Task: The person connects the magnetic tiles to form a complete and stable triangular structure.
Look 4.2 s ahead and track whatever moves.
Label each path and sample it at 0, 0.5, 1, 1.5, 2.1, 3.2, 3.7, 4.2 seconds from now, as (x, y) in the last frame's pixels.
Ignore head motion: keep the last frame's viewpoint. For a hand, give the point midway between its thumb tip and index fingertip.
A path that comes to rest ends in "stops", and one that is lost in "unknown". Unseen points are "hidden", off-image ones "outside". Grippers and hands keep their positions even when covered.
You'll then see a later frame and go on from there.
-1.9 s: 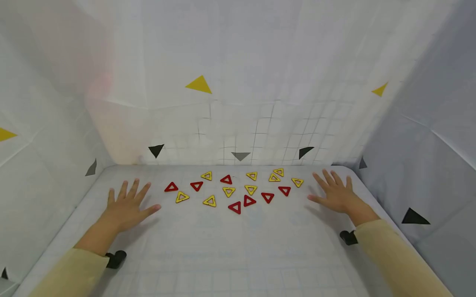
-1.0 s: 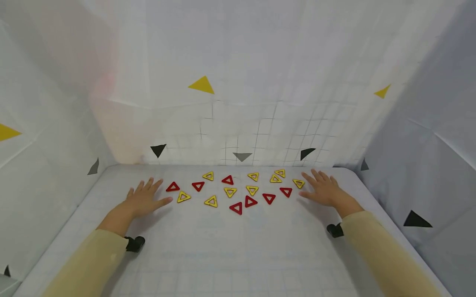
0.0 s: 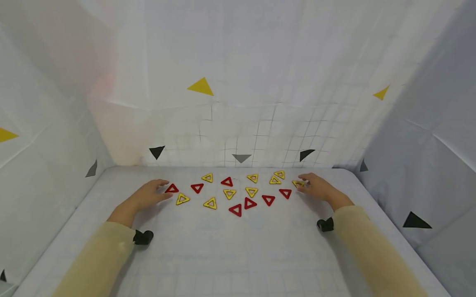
red triangular magnetic tile: (172, 189) (172, 189) (172, 189) (170, 192) (165, 198) (196, 219) (213, 227) (228, 232)
yellow triangular magnetic tile: (298, 184) (298, 184) (298, 184) (300, 187) (304, 193) (295, 205) (282, 210) (267, 220)
left hand: (176, 189) (178, 188) (180, 190) (177, 193) (173, 199) (204, 219) (222, 228) (236, 234)
right hand: (303, 183) (301, 185) (301, 186) (303, 189) (306, 196) (297, 207) (284, 214) (269, 224)

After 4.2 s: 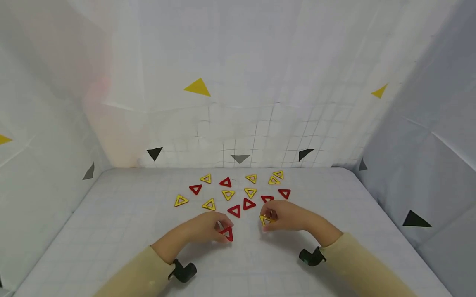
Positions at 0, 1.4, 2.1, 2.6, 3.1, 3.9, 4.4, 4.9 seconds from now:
red triangular magnetic tile: (227, 233) (234, 235) stops
yellow triangular magnetic tile: (266, 220) (250, 232) (246, 234) stops
left hand: (235, 235) (239, 236) (240, 236) (240, 236) (237, 234) (208, 210) (189, 201) (186, 199)
right hand: (268, 225) (253, 233) (249, 235) stops

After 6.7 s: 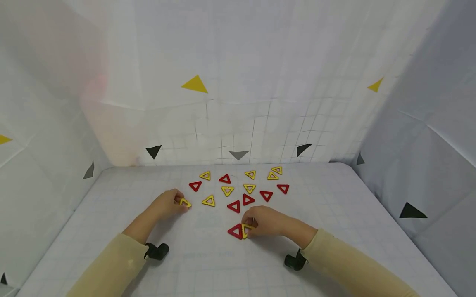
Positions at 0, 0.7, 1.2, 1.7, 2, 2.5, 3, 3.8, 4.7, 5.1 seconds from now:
yellow triangular magnetic tile: (184, 203) (196, 215) (205, 224) (214, 232) (219, 235) (222, 236) (224, 235) stops
left hand: (190, 204) (203, 216) (211, 225) (220, 233) (225, 237) (229, 237) stops

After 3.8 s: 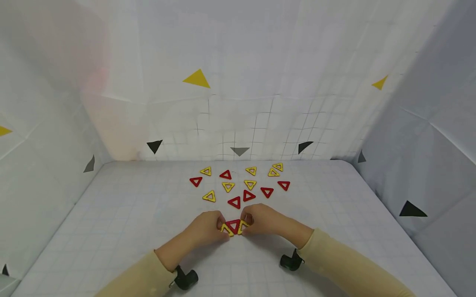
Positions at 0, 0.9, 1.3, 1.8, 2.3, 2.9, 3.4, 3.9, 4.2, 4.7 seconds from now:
left hand: (231, 233) (229, 232) (230, 231) (231, 228) (233, 225) (234, 225) stops
right hand: (247, 229) (247, 228) (247, 229) (247, 225) (246, 225) (243, 224) (242, 224) (242, 224) (244, 222) (257, 209)

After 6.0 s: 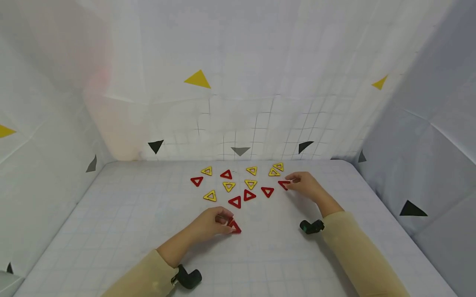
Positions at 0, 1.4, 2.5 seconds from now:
red triangular magnetic tile: (284, 185) (286, 190) (278, 207)
right hand: (291, 183) (290, 189) (282, 207)

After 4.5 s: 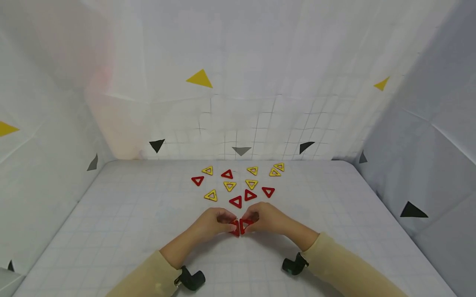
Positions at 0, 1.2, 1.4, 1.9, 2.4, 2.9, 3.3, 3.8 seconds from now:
right hand: (248, 226) (245, 226) (244, 226) (243, 226) (243, 226) (243, 226) (247, 224) (255, 218)

